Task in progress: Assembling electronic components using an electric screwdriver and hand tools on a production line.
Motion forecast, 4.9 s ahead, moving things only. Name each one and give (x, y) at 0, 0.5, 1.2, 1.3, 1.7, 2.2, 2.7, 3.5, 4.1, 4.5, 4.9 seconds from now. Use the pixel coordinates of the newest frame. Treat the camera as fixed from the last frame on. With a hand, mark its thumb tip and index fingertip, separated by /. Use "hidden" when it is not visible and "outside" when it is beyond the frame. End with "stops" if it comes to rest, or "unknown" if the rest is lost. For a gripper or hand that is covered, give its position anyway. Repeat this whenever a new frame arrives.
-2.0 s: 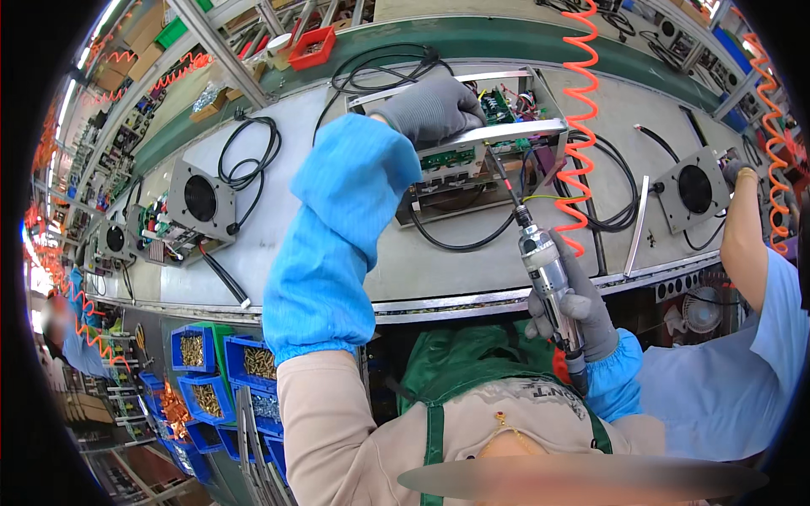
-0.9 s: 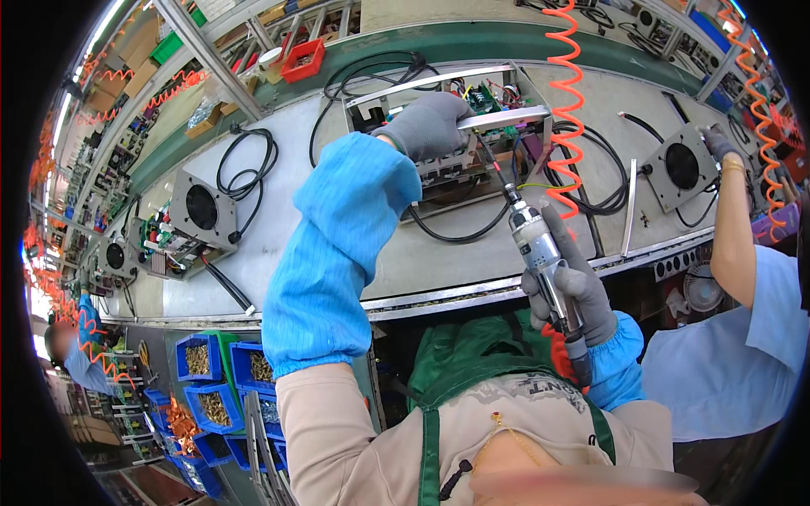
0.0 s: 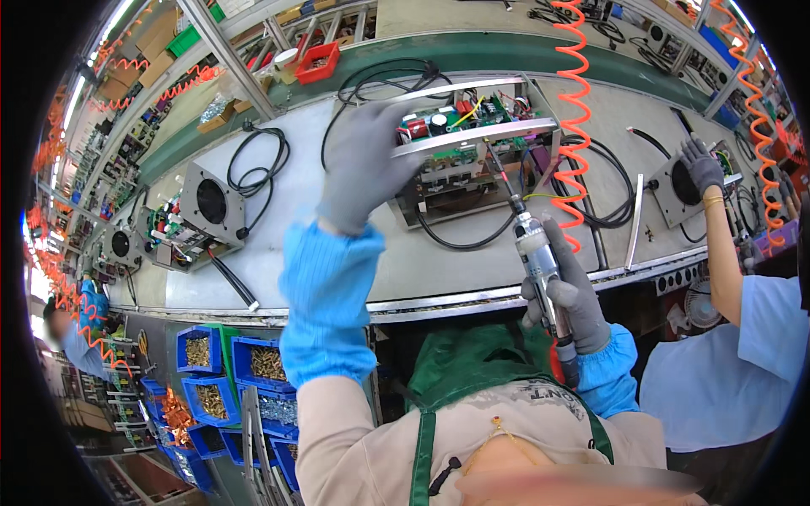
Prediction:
silver pneumatic screwdriver: (539, 259) (548, 254) (575, 259) (565, 276) (534, 299) (513, 312) (514, 312) (512, 313) (543, 277) (548, 262) (546, 267)
brass standoff screw: hidden hidden hidden hidden hidden (407, 245) (409, 249) (399, 253) (445, 180) (455, 168) (454, 164)
left hand: (427, 150)/(417, 101) (388, 166)/(375, 148) (345, 308)/(339, 291) (286, 346)/(283, 344) (266, 359)/(262, 354) (395, 248)/(397, 234) (397, 247)/(396, 230) (309, 328)/(305, 320) (286, 408)/(280, 411) (285, 408)/(280, 411) (260, 392)/(255, 389)
right hand: (548, 286)/(544, 222) (558, 289)/(551, 215) (588, 281)/(574, 225) (580, 296)/(563, 245) (552, 333)/(526, 270) (529, 351)/(497, 283) (533, 348)/(496, 285) (528, 348)/(493, 285) (556, 321)/(531, 246) (563, 297)/(536, 225) (574, 285)/(531, 232)

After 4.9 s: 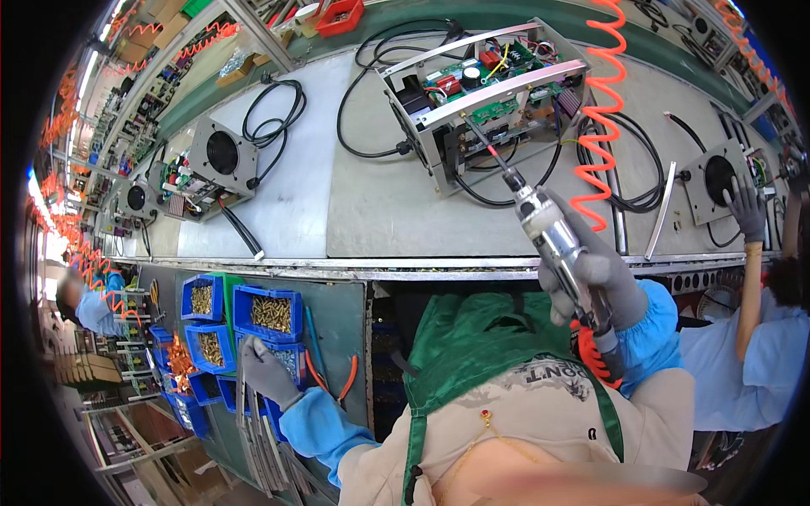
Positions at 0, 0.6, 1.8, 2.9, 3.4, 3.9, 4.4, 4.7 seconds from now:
silver pneumatic screwdriver: (557, 243) (546, 243) (543, 241) (535, 243) (587, 271) (562, 255) (635, 266) (614, 203)
open metal chassis with circuit boards: (487, 108) (496, 104) (497, 105) (495, 104) (487, 118) (474, 130) stops
left hand: (256, 338)/(253, 334) (439, 98)/(443, 91) (446, 106)/(445, 106) (446, 116)/(454, 91) (424, 149)/(445, 119) (516, 283)/(529, 218) (565, 317)/(566, 285) (313, 321)/(301, 312)
right hand: (582, 269)/(546, 203) (566, 285)/(539, 208) (554, 284)/(535, 207) (539, 283)/(534, 206) (595, 330)/(587, 228) (592, 287)/(555, 239) (613, 299)/(592, 257) (570, 227)/(570, 183)

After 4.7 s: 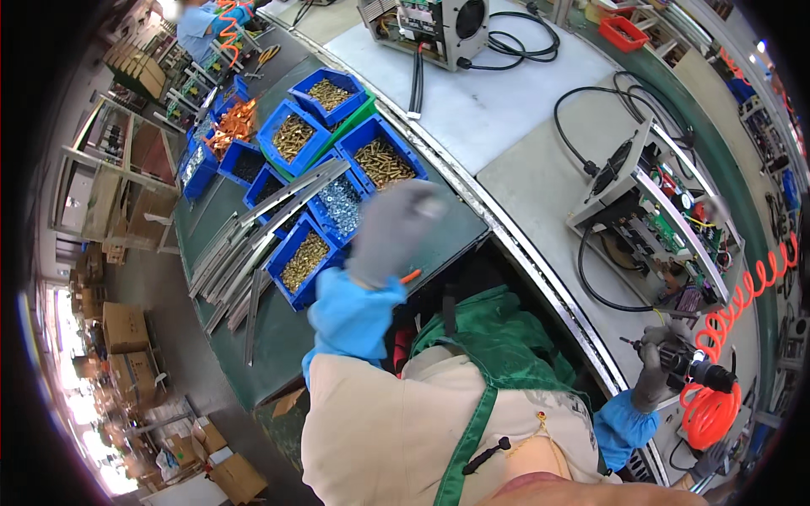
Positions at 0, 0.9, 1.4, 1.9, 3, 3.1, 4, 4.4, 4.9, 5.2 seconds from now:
silver pneumatic screwdriver: (683, 361) (684, 348) (683, 355) (695, 373) (752, 398) (754, 400) hidden hidden hidden hidden
left hand: (433, 215)/(428, 197) (273, 193)/(271, 188) (406, 216)/(405, 205) (463, 220)/(462, 217) (654, 290)/(664, 276) (662, 281)/(673, 266) (724, 224)/(724, 218) (724, 230)/(725, 224) stops
right hand: (648, 346)/(674, 320) (663, 335)/(683, 317) (659, 341)/(678, 323) (671, 361)/(698, 333) (753, 410)/(787, 361) unknown

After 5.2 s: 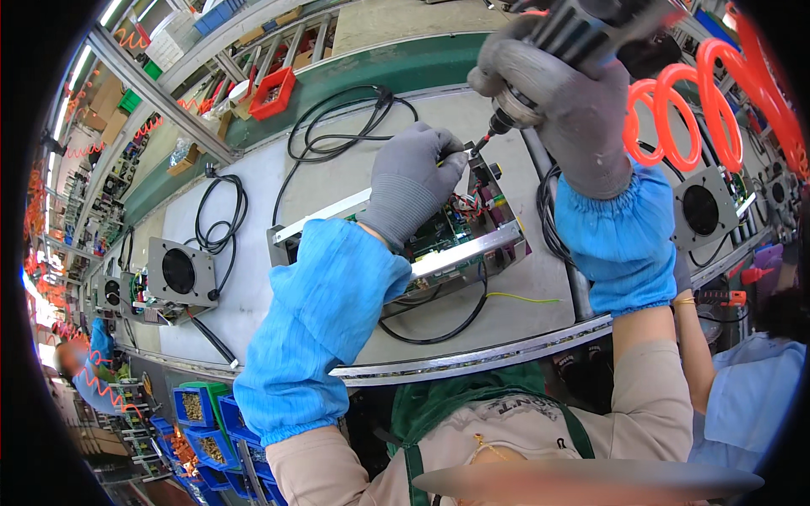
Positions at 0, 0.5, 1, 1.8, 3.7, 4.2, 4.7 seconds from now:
silver pneumatic screwdriver: (557, 51) (518, 44) (510, 43) (553, 51) hidden (677, 270) (667, 286)
open metal chassis with circuit boards: (405, 231) (405, 232) (406, 233) (408, 236) (392, 258) stops
left hand: (460, 158)/(452, 153) (460, 156)/(449, 152) (464, 154)/(453, 150) (459, 149)/(454, 148) (315, 416)/(310, 413) (400, 329)/(408, 303) (443, 316)/(449, 286)
right hand: (506, 45)/(492, 41) (476, 13)/outside (477, 13)/(469, 0) (533, 6)/outside unknown

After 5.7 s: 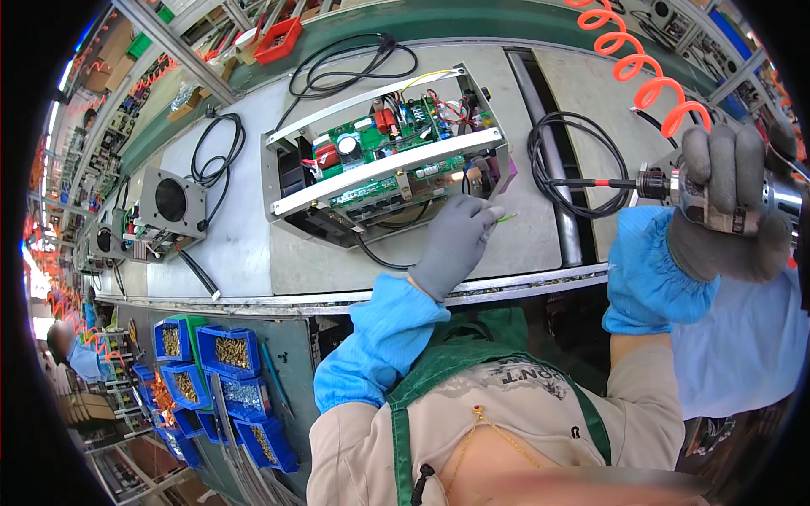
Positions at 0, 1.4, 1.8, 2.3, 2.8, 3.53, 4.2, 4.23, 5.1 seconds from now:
silver pneumatic screwdriver: (747, 196) (485, 132) (500, 108) (517, 117) (629, 89) (662, 54) (636, 42) (629, 40) (587, 10)
yellow-green ground wire: (505, 219) (487, 195) (480, 187) (477, 188) (474, 177) hidden hidden hidden (467, 187)
left hand: (493, 225)/(499, 216) (479, 166)/(475, 159) (463, 157)/(454, 134) (474, 140)/(459, 115) (473, 111)/(471, 102) (476, 127)/(487, 113) (483, 134)/(492, 121) (483, 135)/(493, 122) (490, 156)/(473, 81)

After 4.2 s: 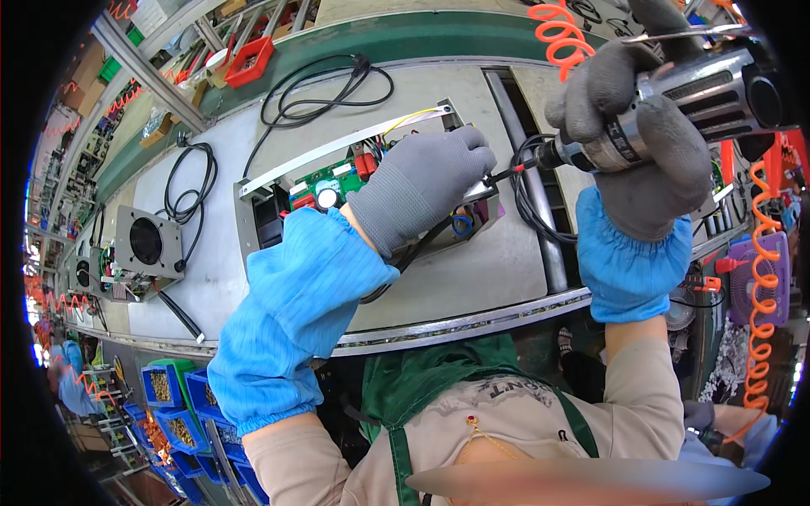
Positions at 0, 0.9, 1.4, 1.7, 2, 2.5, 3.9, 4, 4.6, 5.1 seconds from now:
silver pneumatic screwdriver: (658, 114) (620, 77) (615, 72) (600, 67) (631, 85) (616, 78) (626, 83) (624, 83) (578, 60) (576, 65)
left hand: (471, 179)/(481, 165) (478, 201)/(459, 117) (476, 206)/(462, 124) (482, 202)/(461, 119) (482, 214)/(464, 128) (476, 213)/(464, 128) (471, 173)/(466, 140) (469, 172)/(467, 136) (467, 169)/(471, 138) (450, 179)/(466, 171)
right hand: (663, 108)/outside (591, 65)/(566, 53) (592, 53)/(554, 15) (605, 56)/(564, 26) (623, 59)/(581, 14) (605, 51)/(558, 21) (646, 69)/(598, 41) (649, 66)/(601, 38) (612, 59)/(551, 15) (618, 69)/(554, 26)

